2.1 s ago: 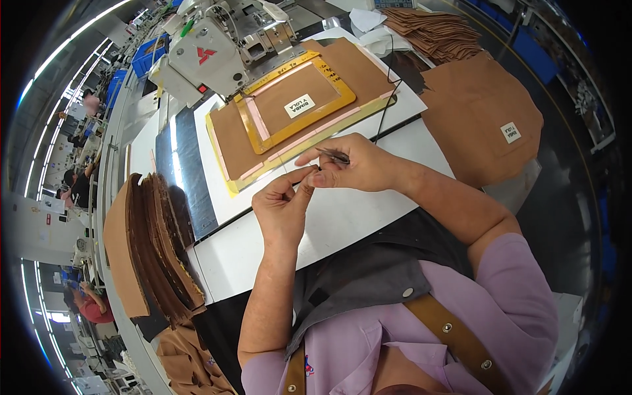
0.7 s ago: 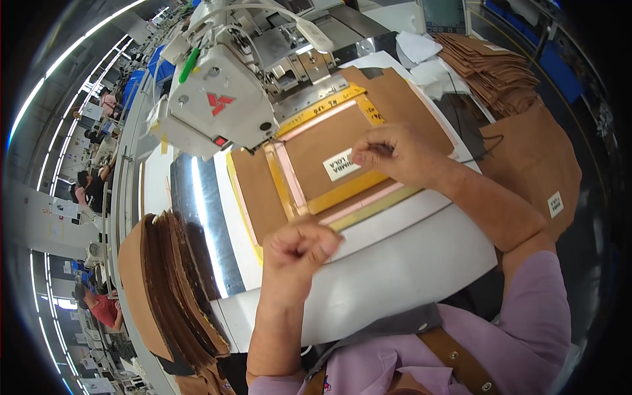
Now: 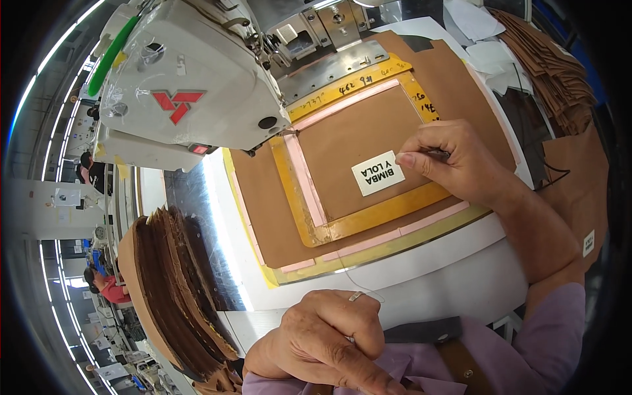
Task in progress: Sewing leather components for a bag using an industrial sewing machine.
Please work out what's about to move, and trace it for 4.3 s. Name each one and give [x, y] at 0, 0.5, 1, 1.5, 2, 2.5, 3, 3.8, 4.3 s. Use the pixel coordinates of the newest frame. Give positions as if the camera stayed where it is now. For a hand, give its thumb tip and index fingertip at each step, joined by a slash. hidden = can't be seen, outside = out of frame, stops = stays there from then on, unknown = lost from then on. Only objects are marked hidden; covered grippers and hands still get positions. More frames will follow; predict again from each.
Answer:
small metal thread snips: [434, 153] [438, 148] [444, 139] [449, 136] [345, 100] [337, 101] [329, 102] [310, 119] [315, 138]
thin brown sewing thread: [348, 269] [340, 254] [344, 238] [352, 227] [311, 122] hidden hidden [294, 131] [294, 132]
left hand: outside/[383, 388] [296, 168]/[291, 168] [303, 139]/[301, 144] [310, 135]/[306, 146] [304, 133]/[304, 144] [316, 130]/[316, 134] [325, 138]/[300, 137] [290, 137]/[283, 139] [292, 140]/[280, 141]
right hand: [405, 161]/[406, 162] [408, 155]/[411, 155] [412, 148]/[416, 148] [417, 143]/[419, 143] [321, 120]/[335, 115] [330, 98]/[337, 103] [313, 123]/[319, 118] [315, 120]/[310, 113] [322, 142]/[310, 132]

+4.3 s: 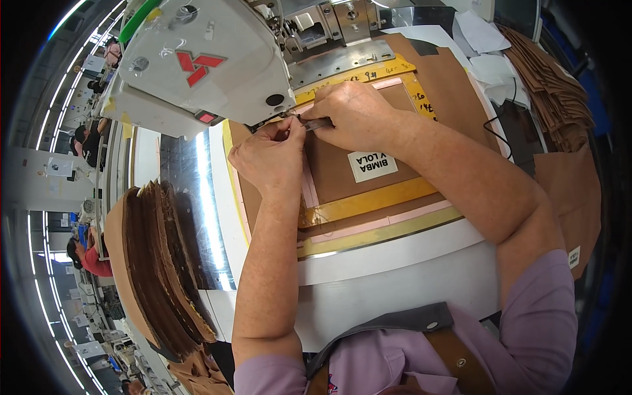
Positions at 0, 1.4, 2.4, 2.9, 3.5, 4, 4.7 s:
small metal thread snips: [316, 123] [318, 120] [319, 119] [307, 100] [294, 103] [284, 109] [285, 98]
right hand: [323, 128]/[312, 117] [318, 127]/[310, 114] [320, 124]/[311, 113] [311, 105]/[300, 96] [303, 108]/[292, 100] [300, 110]/[286, 107] [297, 102]/[293, 96]

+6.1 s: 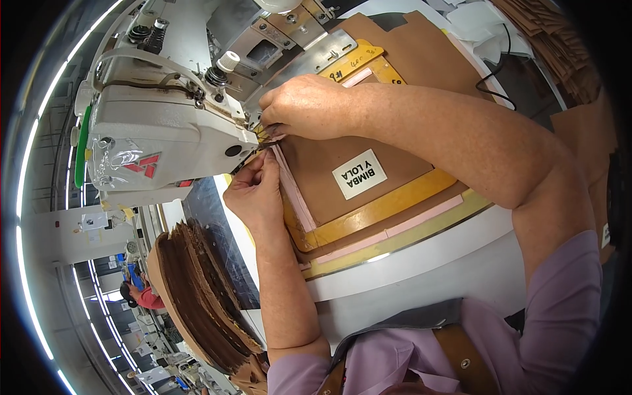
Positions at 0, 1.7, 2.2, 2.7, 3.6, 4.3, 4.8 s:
small metal thread snips: [269, 132] hidden hidden [312, 113] [323, 115] [301, 85] [295, 87]
thin brown sewing thread: hidden hidden hidden [302, 141] [311, 143] [285, 119] [279, 122]
left hand: [269, 152]/[264, 152] [324, 123]/[321, 116] [388, 156]/[345, 105] [322, 153]/[314, 146] [312, 149]/[308, 148] [279, 154]/[265, 147] [282, 156]/[271, 155]

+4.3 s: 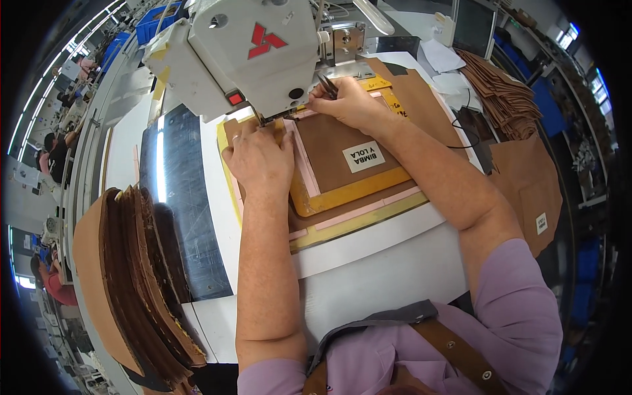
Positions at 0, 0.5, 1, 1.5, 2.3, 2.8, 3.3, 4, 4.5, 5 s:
small metal thread snips: [327, 87] [325, 86] [327, 85] [323, 87] [322, 88] [319, 91] [323, 88] [318, 93] [318, 95] [314, 104]
left hand: [283, 136]/[269, 128] [287, 137]/[273, 137] [288, 134]/[273, 143] [296, 138]/[276, 137] [301, 142]/[277, 141] [301, 143]/[277, 141] [301, 142]/[278, 141] [301, 143]/[277, 139] [302, 142]/[278, 139] [303, 141]/[279, 134]
right hand: [305, 104]/[312, 106] [302, 101]/[304, 102] [305, 105]/[310, 108] [301, 105]/[304, 108] [299, 105]/[306, 108] [302, 111]/[306, 110] [300, 105]/[305, 107] [300, 109]/[303, 111] [306, 113]/[306, 100] [308, 120]/[303, 107]

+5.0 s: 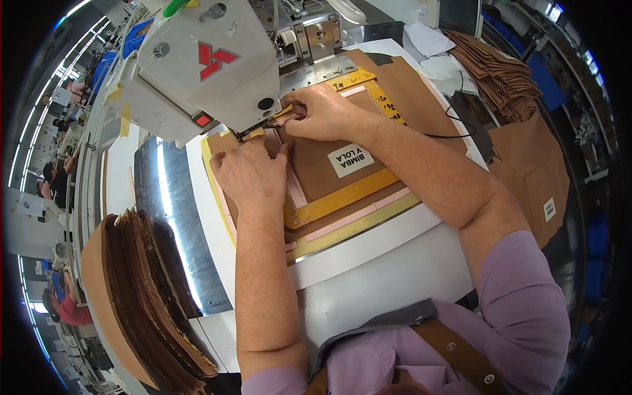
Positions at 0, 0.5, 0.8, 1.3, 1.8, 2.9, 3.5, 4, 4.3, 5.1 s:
small metal thread snips: [294, 108] [293, 108] [289, 118] [294, 107] [292, 111] [296, 111] [318, 122] [317, 124] [380, 59] [478, 40]
left hand: [288, 148]/[262, 143] [286, 147]/[262, 143] [284, 148]/[262, 142] [284, 147]/[262, 142] [284, 147]/[263, 142] [281, 143]/[261, 140] [273, 139]/[259, 136] [264, 174]/[253, 161] [240, 172]/[240, 160] [231, 186]/[236, 179]
right hand: [289, 126]/[284, 112] [289, 120]/[283, 109] [289, 131]/[287, 116] [288, 123]/[286, 116] [288, 124]/[287, 116] [299, 118]/[290, 103] [321, 136]/[322, 107] [314, 128]/[317, 113] [367, 67]/[373, 54] [476, 31]/[473, 31]

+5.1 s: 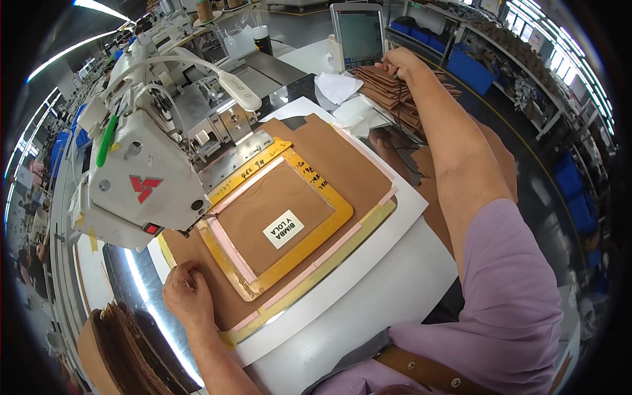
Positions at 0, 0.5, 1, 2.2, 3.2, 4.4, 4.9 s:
small metal thread snips: [386, 66] [385, 69] [387, 62] [234, 211] [249, 147] [222, 197] [225, 197]
thin brown sewing thread: [255, 191] [255, 191] [255, 191] hidden [226, 181] hidden hidden
left hand: [191, 272]/[194, 266] [193, 274]/[196, 266] [193, 276]/[195, 268] [214, 217]/[206, 209] [212, 221]/[198, 212] [210, 220]/[202, 211] [217, 217]/[204, 210]
right hand: [383, 58]/[380, 58] [377, 61]/[375, 57] [381, 54]/[378, 54] [241, 214]/[231, 203] [244, 155]/[252, 153] [222, 206]/[218, 198] [222, 206]/[220, 199]

